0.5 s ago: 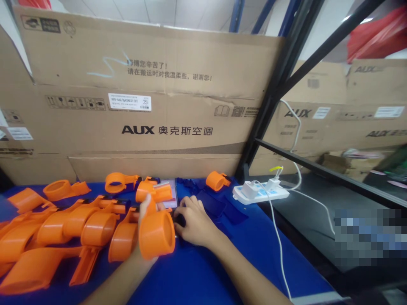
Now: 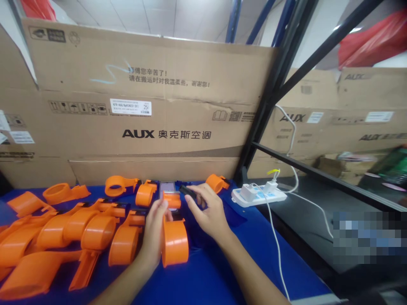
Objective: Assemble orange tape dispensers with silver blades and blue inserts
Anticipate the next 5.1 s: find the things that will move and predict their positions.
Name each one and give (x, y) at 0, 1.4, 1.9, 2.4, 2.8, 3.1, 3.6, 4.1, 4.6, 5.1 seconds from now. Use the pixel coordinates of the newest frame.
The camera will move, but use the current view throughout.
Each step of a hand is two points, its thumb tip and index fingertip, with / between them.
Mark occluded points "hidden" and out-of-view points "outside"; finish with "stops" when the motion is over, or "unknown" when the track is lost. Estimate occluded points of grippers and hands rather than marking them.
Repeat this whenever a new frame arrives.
orange tape dispenser: (174, 235) (166, 236) (170, 240) (174, 245) (177, 249) (179, 248) (177, 244) stops
black plastic clip: (189, 192) (172, 197) (172, 200) stops
small blue end cap: hidden hidden hidden hidden hidden (193, 191) (186, 196) (186, 199) (185, 203) (182, 207)
right hand: (189, 195)/(187, 186) (183, 201)/(187, 198) (188, 201)/(188, 199) (187, 202)/(184, 194) (188, 203)/(185, 199) (190, 192)/(187, 186) (185, 199)/(182, 188) (182, 201)/(181, 197) (186, 202)/(185, 209) (184, 209)/(187, 212)

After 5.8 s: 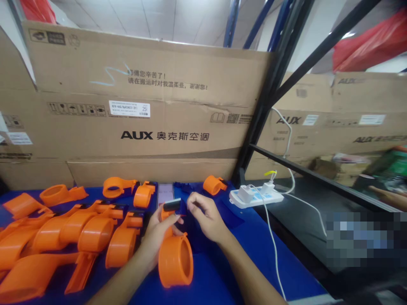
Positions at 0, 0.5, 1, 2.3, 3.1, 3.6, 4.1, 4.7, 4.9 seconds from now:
orange tape dispenser: (175, 252) (178, 250) (175, 247) (173, 240) (172, 234) (177, 231) (180, 230) (163, 204) (167, 201)
small blue end cap: (184, 208) (180, 205) (178, 205) (165, 200) (159, 199) (160, 198) (163, 201) hidden hidden
translucent blue insert: hidden hidden hidden (199, 196) (180, 209) (182, 203) (181, 203) (181, 210) (181, 212)
left hand: (180, 211)/(176, 207) (187, 218)/(177, 196) (179, 208)/(181, 201) (165, 199)/(177, 204) (161, 197)/(172, 196) (164, 200)/(166, 193) (167, 202)/(169, 194) (164, 207)/(157, 189) (170, 207)/(157, 191)
right hand: (189, 202)/(191, 210) (183, 200)/(180, 198) (182, 201)/(177, 196) (206, 201)/(200, 190) (176, 214)/(171, 200) (181, 208)/(177, 196) (181, 206)/(177, 195) (177, 221)/(180, 193) (177, 221)/(179, 197)

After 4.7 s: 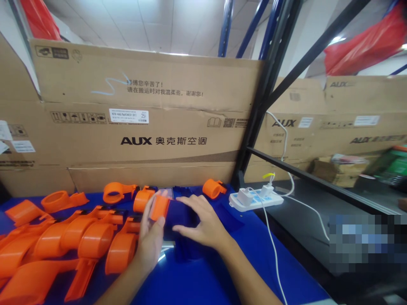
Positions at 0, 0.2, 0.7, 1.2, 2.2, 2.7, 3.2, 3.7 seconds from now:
orange tape dispenser: (162, 208) (165, 205) (162, 206) (161, 205) (176, 200) (176, 191) (95, 190) (83, 196)
orange tape dispenser: (39, 279) (39, 279) (39, 279) (39, 279) (39, 279) (35, 287) (38, 292) (31, 292)
translucent blue insert: (179, 213) (180, 216) (176, 216) (175, 213) (168, 188) hidden hidden hidden
right hand: (175, 225)/(178, 197) (175, 224)/(177, 200) (172, 226)/(177, 200) (174, 223)/(175, 196) (185, 203)/(183, 190) (192, 189)/(187, 196) (101, 179)/(110, 185) (102, 182)/(103, 181)

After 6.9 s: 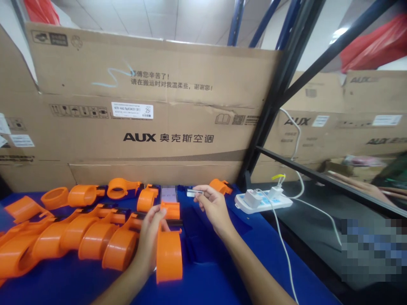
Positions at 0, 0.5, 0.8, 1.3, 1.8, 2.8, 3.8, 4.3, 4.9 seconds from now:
orange tape dispenser: (169, 246) (168, 244) (168, 243) (168, 241) (171, 242) (171, 240) (155, 236) (166, 242) (175, 246)
silver blade: (195, 193) (187, 199) (186, 200) (186, 200) (185, 200) (179, 198) (162, 193) (168, 198) (172, 199)
black plastic clip: hidden hidden hidden hidden hidden hidden (177, 222) (186, 211) (180, 204)
right hand: (196, 192)/(194, 189) (188, 200)/(186, 196) (188, 200)/(186, 198) (188, 200)/(185, 198) (188, 199)/(185, 195) (187, 199)/(185, 201) (181, 224)/(180, 221) (183, 213)/(184, 211) (185, 207)/(180, 198)

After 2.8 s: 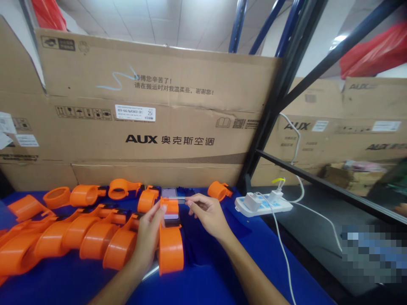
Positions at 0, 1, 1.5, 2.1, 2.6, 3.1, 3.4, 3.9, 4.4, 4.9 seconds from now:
orange tape dispenser: (170, 241) (155, 237) (166, 243) (175, 247) (178, 248) (165, 243) (169, 249) (170, 249) (171, 250) (175, 252)
silver blade: (179, 199) (162, 194) (169, 199) (172, 200) hidden hidden hidden hidden hidden hidden
black plastic clip: hidden (176, 223) (185, 212) (180, 205) (177, 205) (167, 203) (170, 205) stops
left hand: (165, 205)/(162, 220) (153, 201)/(150, 217) (161, 205)/(161, 213) (170, 211)/(167, 201) (171, 210)/(170, 204) (166, 207)/(168, 216) (170, 209)/(169, 219) (172, 209)/(170, 217) (173, 210)/(169, 215) (175, 212)/(171, 211)
right hand: (187, 201)/(185, 202) (180, 225)/(180, 222) (183, 214)/(184, 212) (185, 208)/(180, 199) (182, 211)/(177, 198) (200, 206)/(199, 197) (199, 205)/(196, 199) (199, 211)/(195, 201) (200, 210)/(198, 203) (197, 201)/(194, 194)

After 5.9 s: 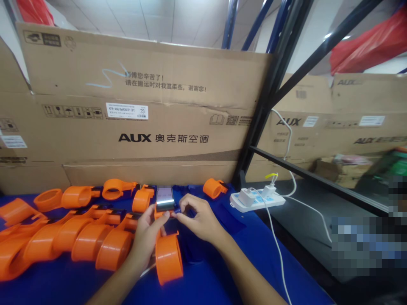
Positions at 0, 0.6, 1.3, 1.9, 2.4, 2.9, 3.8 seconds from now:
orange tape dispenser: (168, 250) (167, 250) (167, 254) (171, 259) (169, 257) (164, 248) hidden
small blue end cap: (178, 209) (176, 210) (180, 209) (172, 212) (170, 211) (162, 205) hidden
left hand: (169, 210)/(166, 206) (170, 211)/(167, 207) (172, 212)/(167, 202) (176, 216)/(179, 208) (171, 211)/(174, 207) (163, 205)/(169, 208) unknown
right hand: (176, 210)/(183, 213) (178, 215)/(182, 217) (184, 207)/(187, 209) (175, 209)/(177, 203) (182, 198)/(176, 202) (178, 223)/(183, 213) (192, 195)/(191, 199)

